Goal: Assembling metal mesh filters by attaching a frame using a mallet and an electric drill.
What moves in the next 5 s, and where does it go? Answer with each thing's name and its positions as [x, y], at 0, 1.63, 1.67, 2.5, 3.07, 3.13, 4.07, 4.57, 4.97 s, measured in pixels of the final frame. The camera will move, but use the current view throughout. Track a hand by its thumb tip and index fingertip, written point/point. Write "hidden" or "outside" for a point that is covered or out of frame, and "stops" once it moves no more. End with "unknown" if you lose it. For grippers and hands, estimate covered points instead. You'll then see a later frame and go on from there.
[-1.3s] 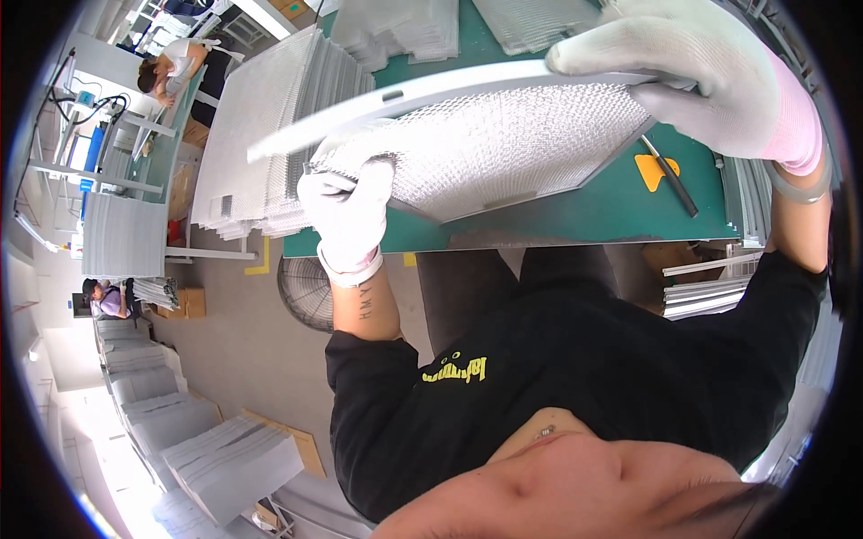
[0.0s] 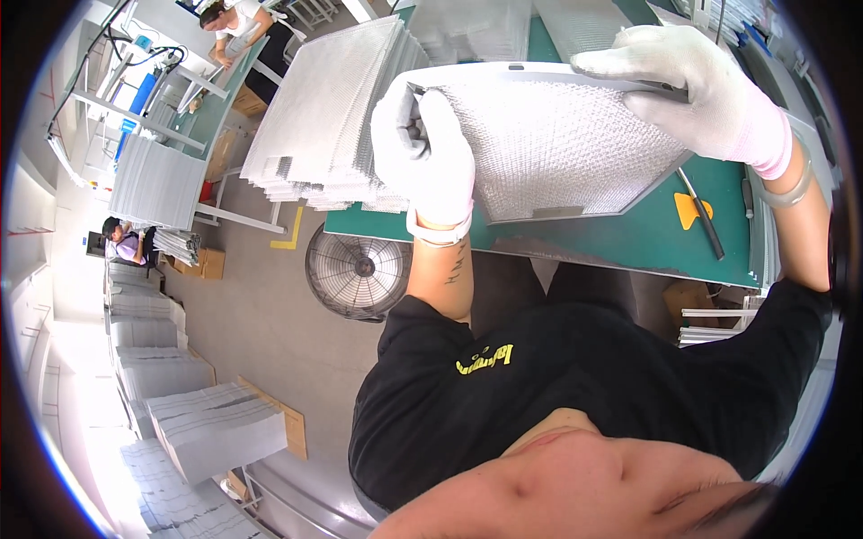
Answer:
framed metal mesh filter: [553, 141] [551, 112] [555, 109] [506, 118] [506, 118] [506, 117] [522, 95] [524, 87] [564, 117]
mallet with black handle: [696, 205] [681, 184] [682, 186] [758, 158] [790, 148] [726, 151] [687, 187] stops
left hand: [430, 95]/[403, 76] [425, 73]/[391, 50] [428, 64]/[392, 38] [648, 127]/[634, 64] [644, 114]/[634, 59] [646, 118]/[635, 62] [652, 110]/[639, 107] [651, 114]/[650, 103] [650, 128]/[643, 111]
right hand: [648, 91]/[588, 61] [697, 222]/[699, 200] [697, 221]/[699, 199] [769, 236]/[775, 181] [765, 203]/[766, 146] [742, 210]/[741, 155] unknown

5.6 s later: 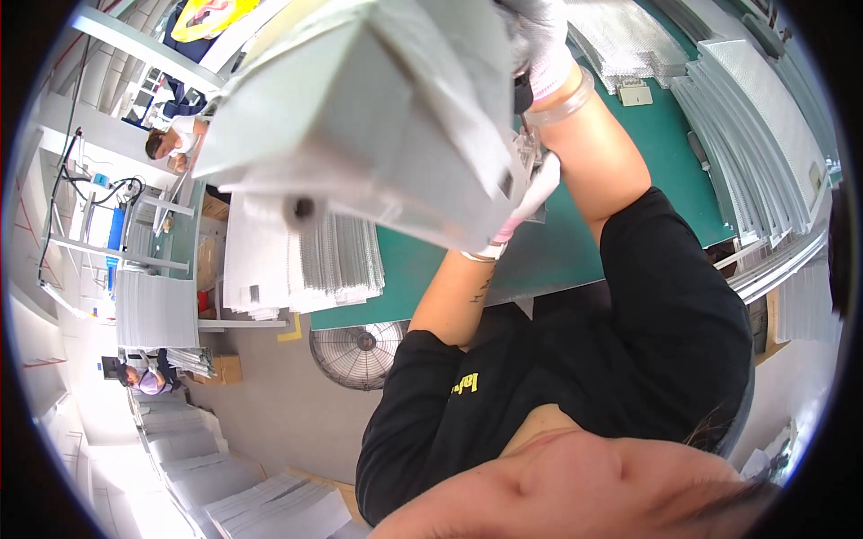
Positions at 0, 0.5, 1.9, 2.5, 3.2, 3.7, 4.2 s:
framed metal mesh filter: [537, 205] [424, 232] [573, 309] [572, 312] [598, 311] [544, 293] [509, 242]
electric drill with gray screw feeder: [485, 81] [544, 56] [588, 146] [603, 158] [608, 186] hidden hidden
left hand: [546, 153]/[533, 157] [533, 263]/[512, 271] [560, 305]/[559, 280] [553, 306]/[545, 293] [567, 301]/[576, 274] [524, 249]/[512, 228] [510, 106]/[479, 95]

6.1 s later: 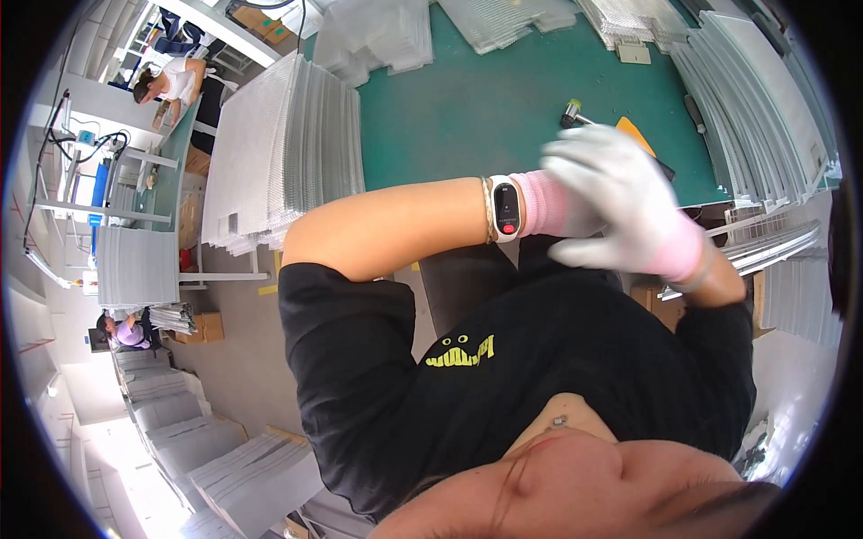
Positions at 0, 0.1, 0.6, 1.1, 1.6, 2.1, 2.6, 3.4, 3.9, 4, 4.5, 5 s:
notched silver mesh sheet: [249, 155] [249, 155] [249, 155] [249, 155] [249, 155] [237, 166] [401, 122] [471, 160] stops
translucent notched mesh sheet: hidden hidden hidden hidden hidden hidden hidden [366, 17] [366, 17] [352, 9] [420, 92] [465, 157]
left hand: [579, 150]/[577, 129] [567, 149]/[564, 125] [492, 163]/[484, 132] [523, 154]/[525, 124] [282, 174]/[242, 160] [183, 218]/[180, 225] [430, 267]/[368, 227] [486, 186]/[463, 147] [494, 186]/[475, 146] [487, 188]/[466, 150] [351, 215]/[381, 162] [452, 209]/[399, 186]
right hand: [571, 235]/[556, 171] [527, 250]/[504, 181] [512, 235]/[488, 190] [506, 235]/[489, 195] [579, 159]/[572, 127] [563, 175]/[555, 147] [598, 154]/[596, 123] [435, 6]/outside outside outside [540, 102]/[537, 78] [551, 187]/[549, 162]

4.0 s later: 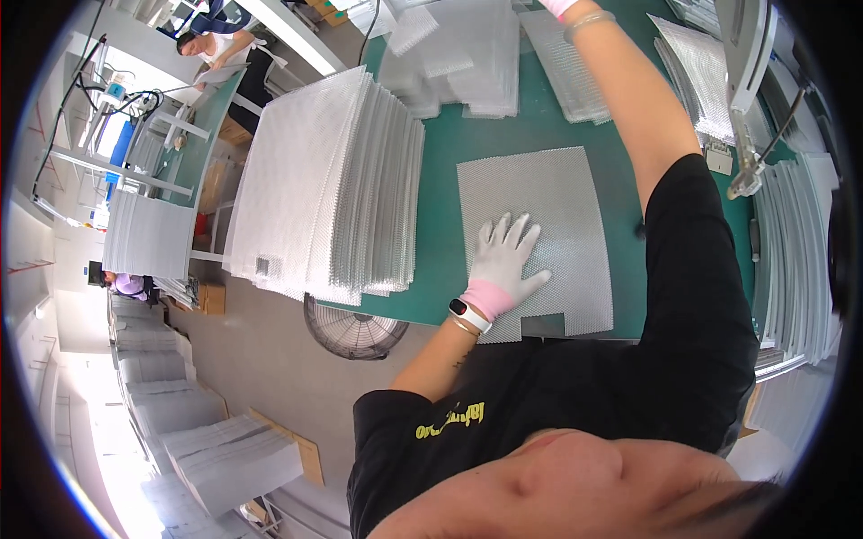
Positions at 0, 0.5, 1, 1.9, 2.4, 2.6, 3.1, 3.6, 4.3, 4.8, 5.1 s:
notched silver mesh sheet: [535, 245] [535, 245] [539, 246] [537, 246] [546, 231] stops
translucent notched mesh sheet: [456, 34] [509, 160] [533, 237] [536, 241] [546, 227] stops
translucent notched mesh sheet: [569, 70] [569, 70] [569, 70] [569, 70] [569, 70] [569, 70] [606, 69] [593, 66] [591, 63] [599, 65] [597, 59]
left hand: [544, 273]/[534, 226] [411, 300]/[449, 231] [506, 292]/[459, 255] [501, 289]/[480, 245] [485, 276]/[459, 228] [506, 278]/[481, 228] [499, 294]/[479, 250] [510, 292]/[494, 247] [554, 294]/[566, 277] [540, 284]/[557, 265] [523, 303]/[542, 267]
right hand: outside [632, 218]/[637, 186] [609, 298]/[615, 272] [608, 295]/[615, 270] [613, 76]/[621, 51] [593, 96]/[615, 71] [645, 19]/[665, 7] [584, 37]/[610, 21] [585, 52]/[605, 38] [574, 105]/[592, 91] [630, 88]/[647, 70]

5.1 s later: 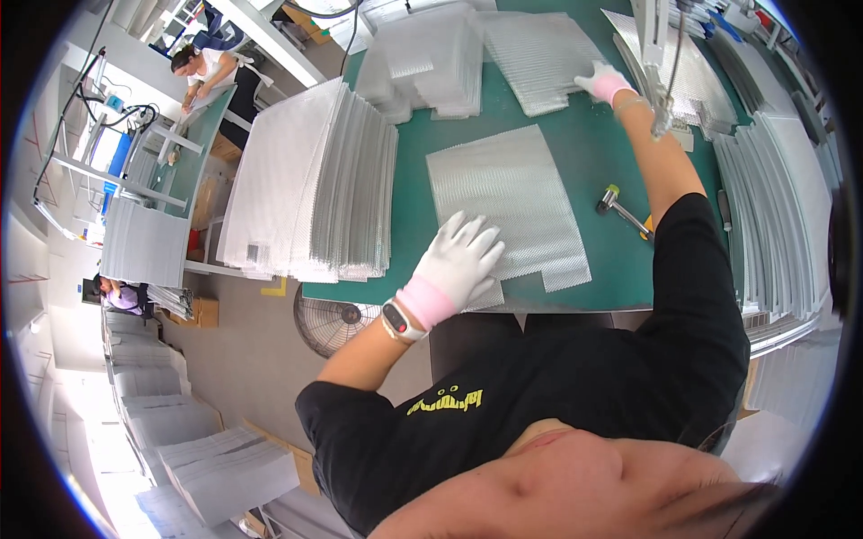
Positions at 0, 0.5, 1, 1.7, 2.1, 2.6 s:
translucent notched mesh sheet: [542, 57] [533, 54] [559, 56] [567, 43] [590, 35] [496, 150]
left hand: [487, 281]/[499, 244] [485, 284]/[492, 245] [518, 200]/[518, 162] [558, 92]/[525, 64] [518, 64]/[500, 58] [468, 248]/[416, 210]
right hand: [577, 79]/[594, 62] [593, 40]/[589, 22] [611, 33]/[607, 14] [600, 53]/[603, 45] [639, 24]/[638, 2] [600, 220]/[598, 176]

